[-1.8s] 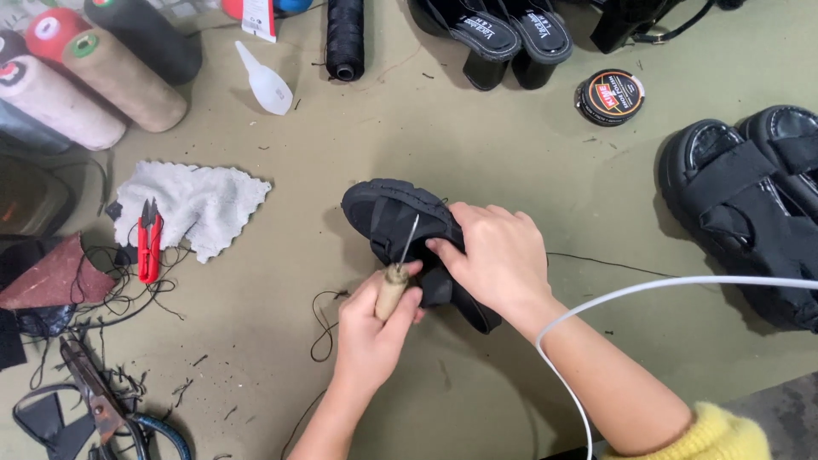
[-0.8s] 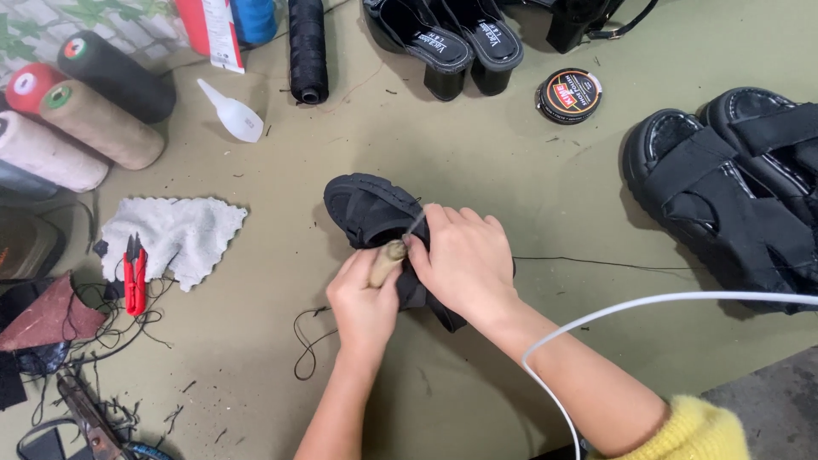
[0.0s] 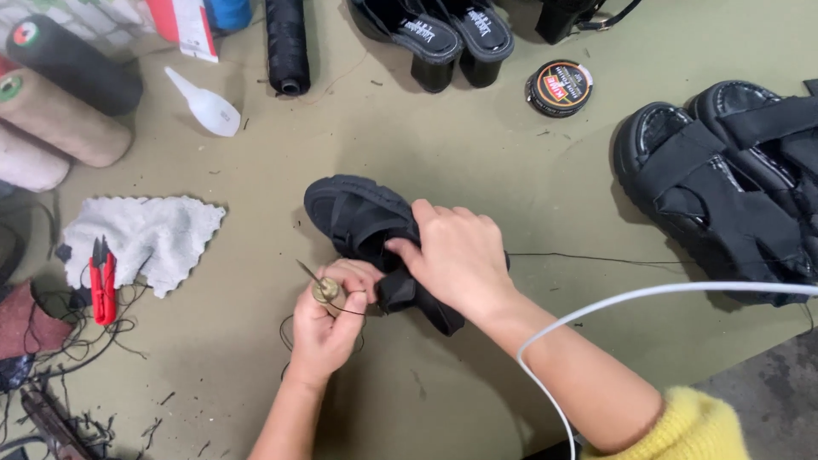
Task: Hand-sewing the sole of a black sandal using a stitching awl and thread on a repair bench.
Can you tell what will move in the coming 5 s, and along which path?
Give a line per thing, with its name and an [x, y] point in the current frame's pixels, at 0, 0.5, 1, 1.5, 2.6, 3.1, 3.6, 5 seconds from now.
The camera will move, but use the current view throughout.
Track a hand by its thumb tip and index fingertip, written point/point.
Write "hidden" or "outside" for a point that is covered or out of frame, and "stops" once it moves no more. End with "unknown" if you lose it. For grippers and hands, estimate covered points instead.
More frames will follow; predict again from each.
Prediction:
black strappy sandal: [381, 243] [378, 248] [375, 246] [372, 252] [373, 276] [379, 280] [365, 280] [404, 287]
wooden-handled stitching awl: [327, 291] [338, 289] [355, 290] [359, 297] [292, 265] [301, 260] [313, 251] [336, 258]
black sewing thread: [348, 310] [332, 282] [292, 332] [291, 329] [303, 280] [314, 277] [300, 268] [324, 264]
left hand: [360, 289]/[358, 296] [356, 292]/[356, 287] [357, 297]/[356, 288] [353, 299]/[365, 291] [313, 269]/[318, 269] [322, 274]/[328, 267] [317, 270]/[316, 285] [346, 281]/[340, 285]
right hand: [393, 242]/[426, 231] [389, 244]/[418, 242] [391, 246]/[416, 245] [394, 251]/[415, 245] [348, 300]/[389, 267] [375, 296]/[401, 298] [331, 375]/[367, 392] [435, 353]/[470, 376]

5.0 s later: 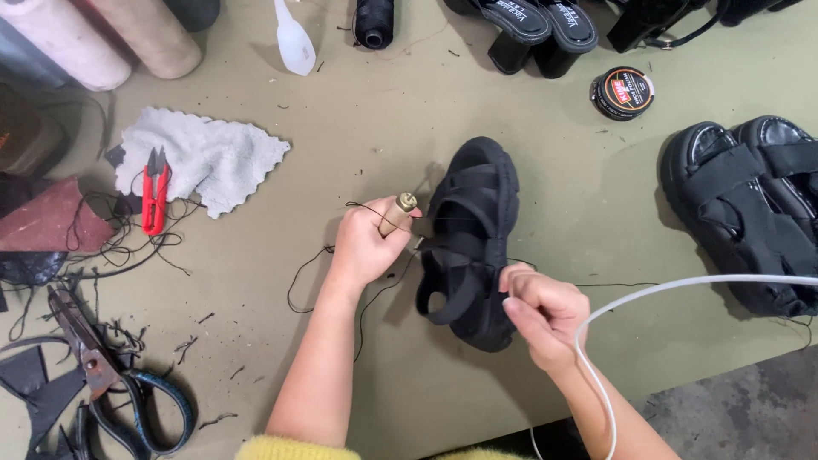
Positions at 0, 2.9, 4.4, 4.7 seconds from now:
black strappy sandal: [470, 243] [516, 250] stops
wooden-handled stitching awl: [403, 207] [388, 193] stops
black sewing thread: [381, 215] [413, 226] stops
left hand: [408, 231]/[402, 233] [396, 214]/[406, 209] [399, 208]/[407, 204] [399, 206]/[409, 201]

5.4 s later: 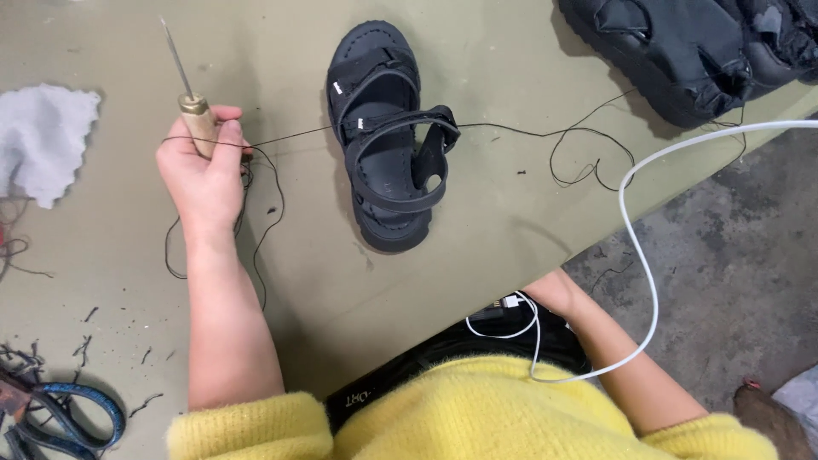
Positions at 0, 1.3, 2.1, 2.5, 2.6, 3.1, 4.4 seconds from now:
black power bank: [488, 310] hidden [558, 271] [521, 304] [513, 307] [514, 315] hidden
right hand: [507, 445]/[497, 439] [549, 246]/[525, 249] [566, 244]/[541, 254] [546, 253]/[529, 259] [542, 260]/[527, 264] [523, 275]/[514, 275] [518, 298]/[515, 289]

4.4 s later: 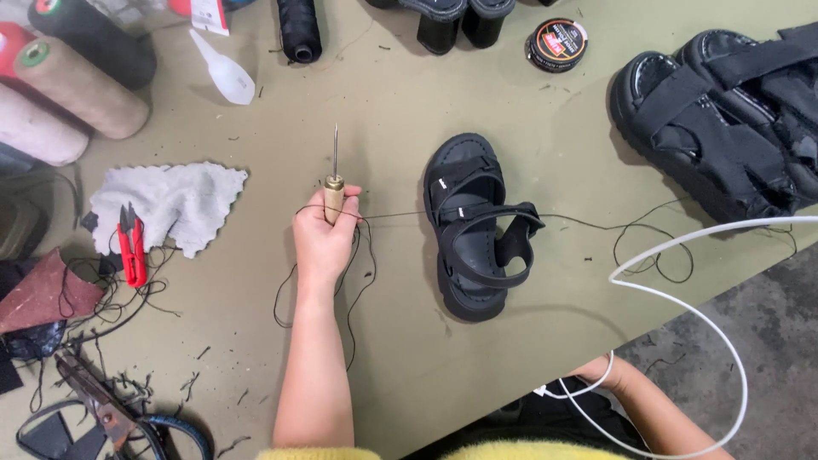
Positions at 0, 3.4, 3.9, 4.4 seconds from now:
black strappy sandal: [473, 226] [471, 232] [469, 231] [451, 231]
wooden-handled stitching awl: [334, 189] hidden hidden [340, 300]
black sewing thread: [371, 217] [331, 272] stops
right hand: [565, 377]/[560, 367] [495, 151]/[469, 150] [480, 164]/[451, 150] [475, 269]/[473, 206]

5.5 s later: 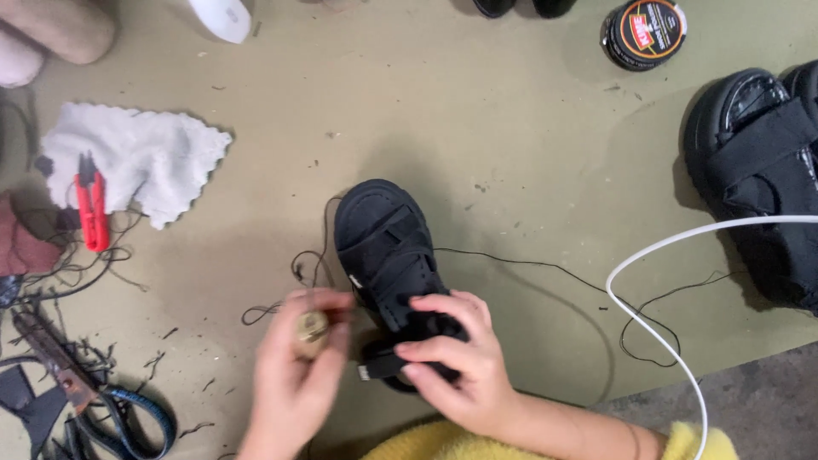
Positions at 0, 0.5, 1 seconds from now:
wooden-handled stitching awl: [312, 330] [348, 323] [356, 310]
left hand: [339, 329]/[345, 312] [352, 341]/[320, 327] [360, 324]/[322, 317]
right hand: [411, 366]/[403, 358] [392, 346]/[387, 336] [395, 340]/[393, 336]

